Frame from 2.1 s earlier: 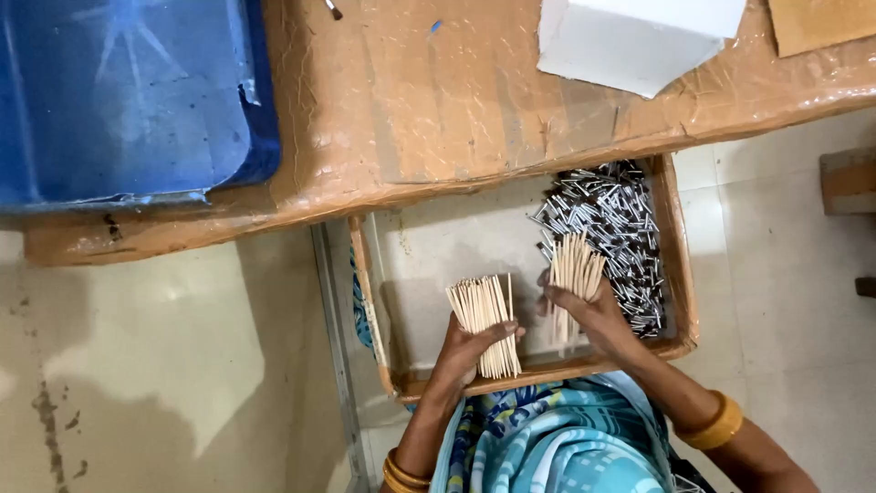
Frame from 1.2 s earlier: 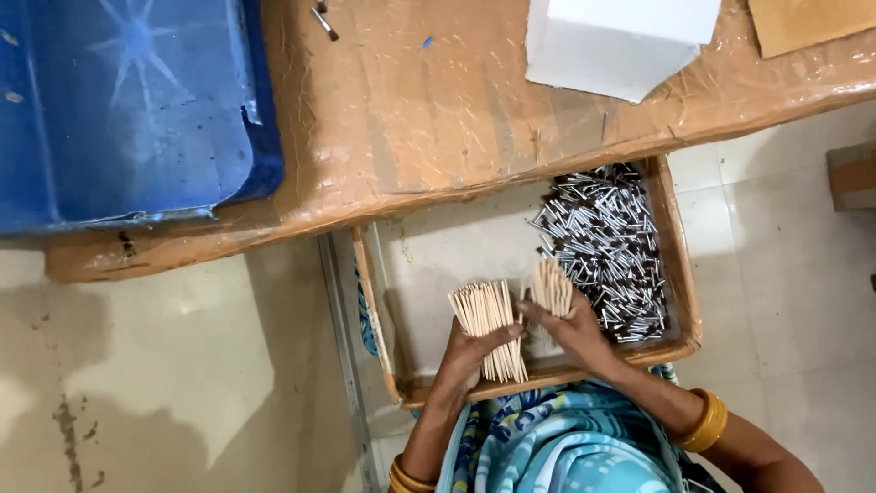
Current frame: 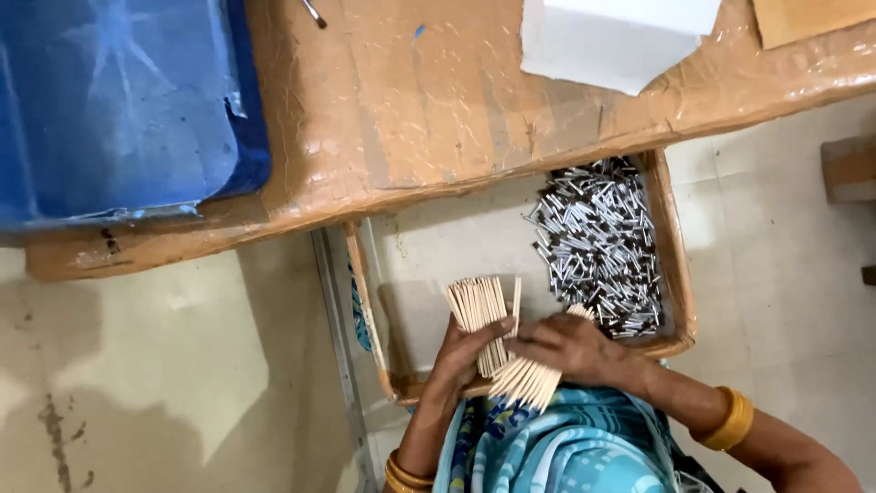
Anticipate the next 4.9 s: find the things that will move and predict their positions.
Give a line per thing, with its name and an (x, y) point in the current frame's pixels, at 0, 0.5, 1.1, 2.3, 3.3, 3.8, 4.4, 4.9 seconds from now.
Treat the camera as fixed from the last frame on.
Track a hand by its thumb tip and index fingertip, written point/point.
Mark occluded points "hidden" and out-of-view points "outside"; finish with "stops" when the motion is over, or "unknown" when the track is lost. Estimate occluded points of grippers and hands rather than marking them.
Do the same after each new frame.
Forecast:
bundle of wooden sticks: (542, 359) (540, 355) (541, 352) (561, 305) (564, 307) (541, 353) (562, 287) (547, 357)
right hand: (534, 361)/(511, 340) (539, 358)/(514, 343) (533, 351)/(509, 340) (543, 319)/(542, 305) (553, 332)/(547, 313) (538, 357)/(516, 343) (536, 299)/(538, 296) (533, 364)/(522, 341)

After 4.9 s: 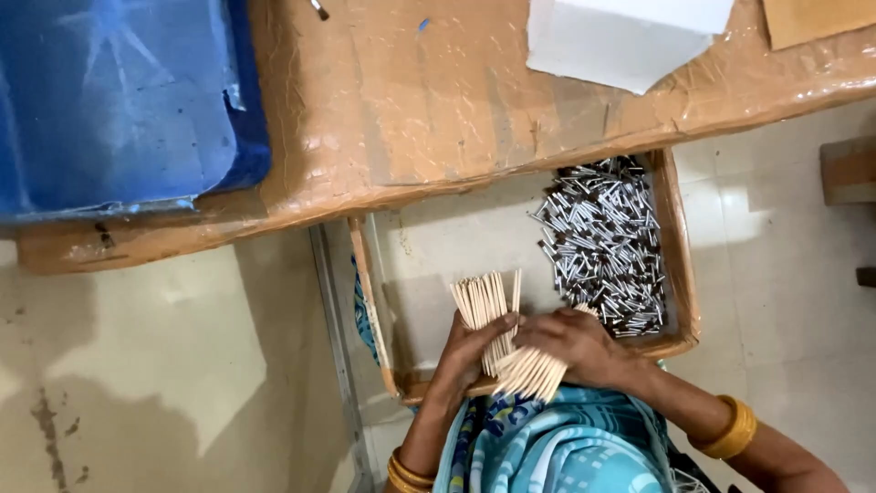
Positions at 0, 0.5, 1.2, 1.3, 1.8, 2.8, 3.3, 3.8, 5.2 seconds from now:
bundle of wooden sticks: (545, 356) (546, 356) (574, 286) (567, 311) (546, 354) (558, 293) (549, 304) (573, 289) (544, 356)
right hand: (531, 364)/(520, 340) (540, 358)/(521, 346) (548, 293)/(548, 286) (553, 319)/(550, 304) (543, 357)/(522, 341) (536, 307)/(532, 295) (522, 314)/(524, 308) (553, 295)/(550, 281) (520, 355)/(528, 330)

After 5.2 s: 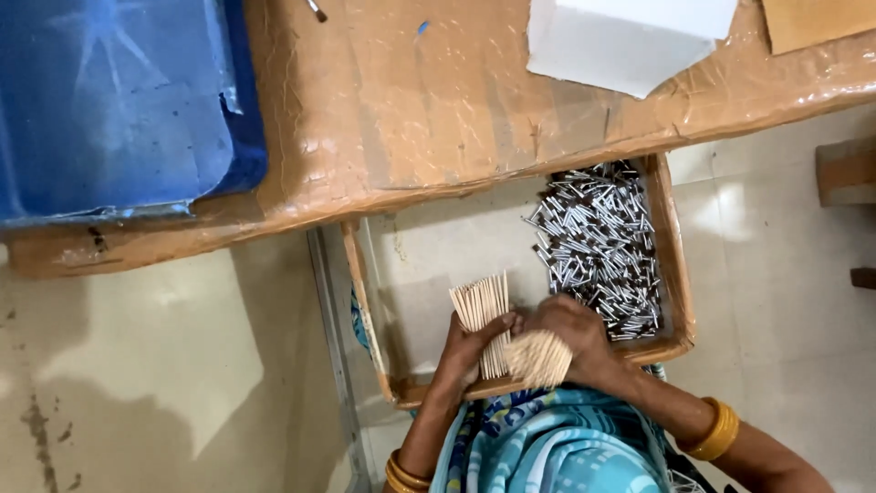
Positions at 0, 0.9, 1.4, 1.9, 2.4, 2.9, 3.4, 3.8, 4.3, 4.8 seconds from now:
bundle of wooden sticks: (542, 353) (543, 354) (543, 344) (549, 344) (547, 301) (537, 304) (559, 306) (540, 349) (554, 294) (562, 314)
left hand: (511, 318)/(513, 314) (499, 335)/(503, 302) (499, 330)/(503, 303) (504, 333)/(510, 296) (516, 330)/(514, 304) (514, 327)/(511, 303) (503, 327)/(510, 302) (499, 336)/(506, 301) (516, 332)/(510, 292) (496, 321)/(507, 296)
right hand: (518, 352)/(527, 327) (527, 363)/(524, 335) (541, 347)/(523, 337) (547, 341)/(524, 330) (519, 315)/(520, 303) (513, 317)/(520, 294) (539, 334)/(536, 307) (534, 349)/(513, 335) (526, 313)/(526, 295) (542, 337)/(548, 304)

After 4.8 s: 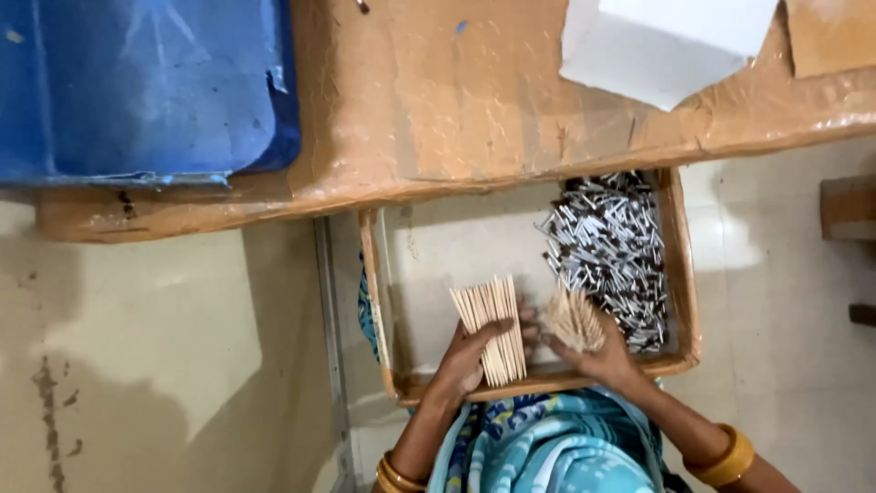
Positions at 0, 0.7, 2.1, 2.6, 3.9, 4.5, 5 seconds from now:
bundle of wooden sticks: (572, 322) (544, 354) (560, 361) (564, 301) (548, 304) (536, 309) (539, 306)
left hand: (509, 322)/(520, 300) (504, 333)/(510, 310) (513, 334)/(517, 298) (511, 335)/(514, 308) (516, 342)/(511, 303) (510, 338)/(506, 309) (506, 334)/(500, 305)
right hand: (552, 343)/(559, 311) (540, 355)/(526, 342) (541, 361)/(542, 330) (537, 318)/(538, 295) (523, 319)/(529, 291) (512, 328)/(516, 300) (519, 320)/(524, 294)

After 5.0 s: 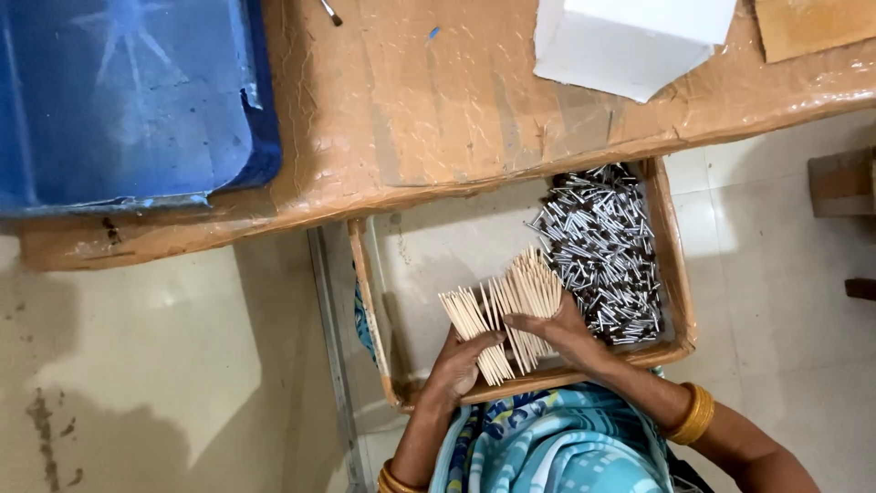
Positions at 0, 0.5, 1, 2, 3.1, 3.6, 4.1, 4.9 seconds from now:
bundle of wooden sticks: (479, 334) (477, 338) (489, 334) (478, 324) (500, 330) (507, 332) (499, 336) (505, 329)
bundle of wooden sticks: (530, 304) (542, 351) (526, 299) (570, 312) (551, 361) (567, 306) (546, 356) (567, 299)
left hand: (498, 334)/(491, 305) (502, 342)/(511, 303) (506, 337)/(511, 310) (498, 317)/(496, 288) (515, 348)/(522, 312) (529, 342)/(531, 311) (517, 335)/(529, 308) (522, 332)/(529, 294)
right hand: (510, 320)/(514, 293) (523, 337)/(520, 324) (509, 318)/(510, 299) (551, 338)/(558, 305) (553, 358)/(526, 345) (538, 323)/(549, 295) (543, 349)/(541, 321) (546, 321)/(546, 289)

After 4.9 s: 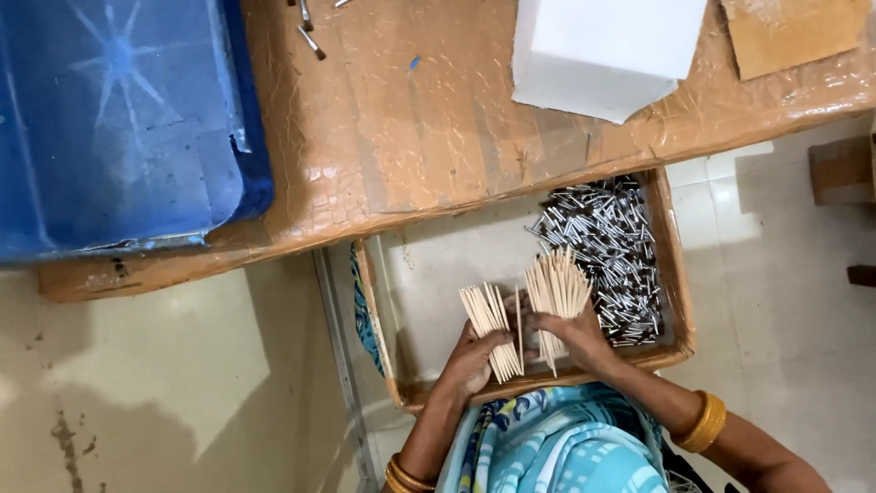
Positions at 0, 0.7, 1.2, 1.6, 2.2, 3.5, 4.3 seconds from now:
bundle of wooden sticks: (556, 301) (548, 310) (538, 303) (561, 291) (545, 334) (537, 297) (529, 361)
right hand: (534, 323)/(534, 291) (533, 342)/(531, 307) (524, 328)/(525, 300) (538, 318)/(543, 291) (537, 357)/(542, 310) (518, 318)/(527, 287) (531, 362)/(503, 347)

